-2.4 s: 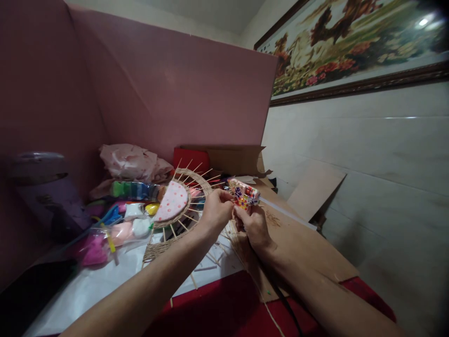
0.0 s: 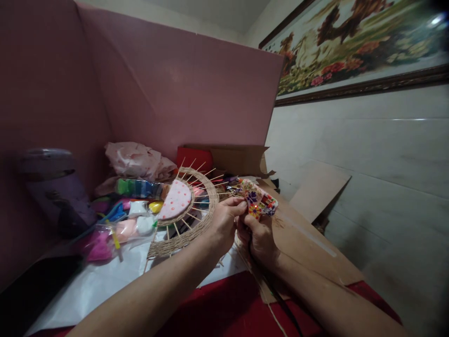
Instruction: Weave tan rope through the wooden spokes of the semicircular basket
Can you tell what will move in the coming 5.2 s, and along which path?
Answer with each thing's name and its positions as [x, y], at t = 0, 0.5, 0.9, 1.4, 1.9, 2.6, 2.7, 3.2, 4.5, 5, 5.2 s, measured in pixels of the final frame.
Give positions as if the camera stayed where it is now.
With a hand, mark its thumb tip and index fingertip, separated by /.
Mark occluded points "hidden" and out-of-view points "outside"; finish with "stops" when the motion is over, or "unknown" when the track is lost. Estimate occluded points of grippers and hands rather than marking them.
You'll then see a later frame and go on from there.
floral-patterned hot glue gun: [260, 201] [259, 202] [257, 203] [256, 202] [255, 203] [254, 204] [254, 204] [253, 205] [252, 203] [249, 208] [246, 209]
left hand: [253, 205]/[250, 203] [251, 201]/[249, 207] [249, 198]/[250, 204] [253, 206]/[247, 207] [249, 198]/[246, 206] [253, 203]/[242, 210] [253, 204]/[241, 210] [250, 200]/[250, 204] [241, 190]/[252, 188] [246, 198]/[250, 199] [240, 198]/[244, 197]
right hand: [241, 216]/[246, 224] [240, 215]/[243, 226] [238, 216]/[240, 231] [239, 215]/[241, 229] [238, 217]/[240, 232] [238, 218]/[240, 233] [237, 218]/[239, 233] [236, 218]/[239, 234] [239, 214]/[245, 223] [236, 217]/[240, 225] [235, 219]/[238, 226]

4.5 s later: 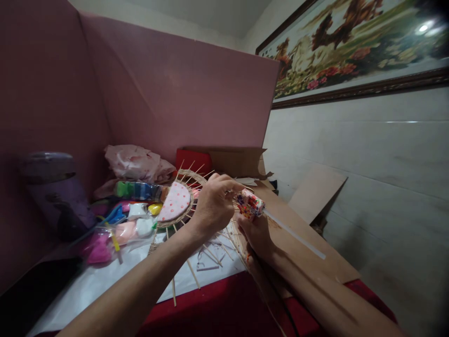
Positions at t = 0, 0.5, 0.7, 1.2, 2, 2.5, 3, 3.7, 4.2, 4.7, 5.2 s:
left hand: [239, 191]/[250, 189] [244, 199]/[248, 200] [239, 199]/[242, 199] [239, 203]/[239, 198] [229, 177]/[239, 176] [228, 181]/[224, 196] [237, 193]/[236, 194] [230, 189]/[228, 193] [232, 187]/[230, 191] [227, 182]/[220, 195] [231, 188]/[228, 190]
right hand: [237, 215]/[243, 224] [235, 219]/[239, 226] [234, 220]/[237, 227] [233, 221]/[242, 230] [238, 214]/[236, 208] [236, 215]/[235, 215] [236, 220]/[245, 228] [239, 212]/[239, 214] [242, 211]/[247, 220] [241, 211]/[246, 220] [240, 212]/[248, 224]

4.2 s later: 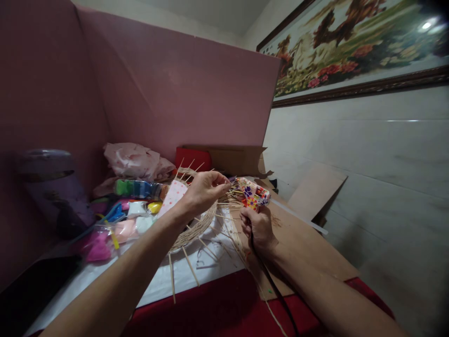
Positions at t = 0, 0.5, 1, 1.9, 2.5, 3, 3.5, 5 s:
left hand: [232, 185]/[230, 189] [227, 180]/[220, 193] [231, 186]/[228, 188] [231, 184]/[231, 188] [230, 190]/[219, 187] [224, 189]/[220, 181] [221, 178]/[223, 185] [230, 187]/[227, 191]
right hand: [242, 210]/[247, 218] [241, 209]/[246, 218] [240, 210]/[248, 222] [240, 210]/[247, 222] [241, 209]/[239, 207] [240, 210]/[247, 222] [241, 209]/[239, 208] [240, 209]/[238, 205]

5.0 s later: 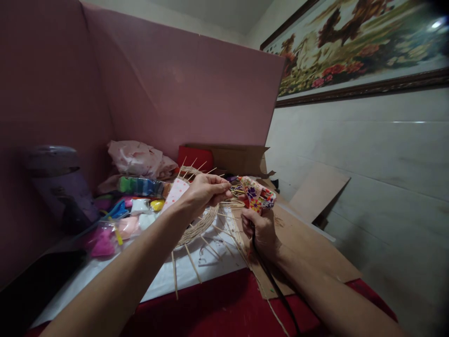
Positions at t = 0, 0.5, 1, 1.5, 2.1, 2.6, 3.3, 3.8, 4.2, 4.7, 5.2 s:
left hand: [233, 186]/[230, 189] [223, 187]/[220, 191] [238, 193]/[236, 194] [232, 192]/[235, 195] [224, 184]/[229, 190] [227, 181]/[224, 194] [231, 190]/[234, 192] [232, 188]/[233, 191] [231, 190]/[233, 193] [231, 191]/[234, 193] [236, 186]/[234, 194]
right hand: [243, 208]/[240, 204] [246, 207]/[243, 205] [245, 207]/[242, 206] [244, 209]/[240, 207] [248, 210]/[245, 213] [250, 208]/[255, 222] stops

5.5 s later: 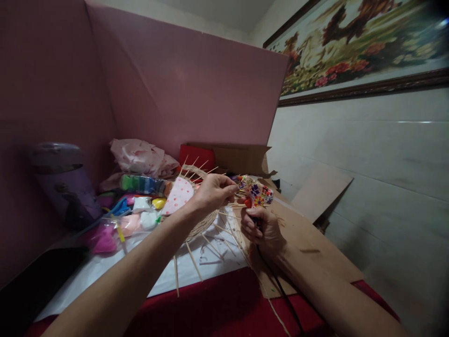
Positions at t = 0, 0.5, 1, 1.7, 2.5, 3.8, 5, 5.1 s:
left hand: [239, 187]/[239, 193] [240, 187]/[239, 192] [241, 188]/[239, 191] [238, 188]/[238, 191] [244, 195]/[234, 200] [239, 192]/[240, 201] [239, 186]/[238, 198] [237, 188]/[237, 197]

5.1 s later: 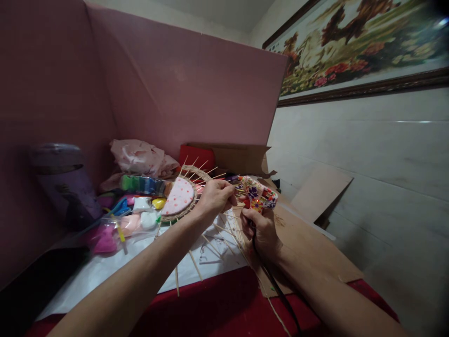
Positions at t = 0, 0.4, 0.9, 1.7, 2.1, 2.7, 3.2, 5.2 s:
left hand: [236, 188]/[237, 197] [251, 197]/[245, 205] [249, 200]/[246, 207] [250, 199]/[247, 205] [257, 193]/[243, 204] [256, 191]/[244, 206] [258, 193]/[244, 204] [245, 201]/[252, 200]

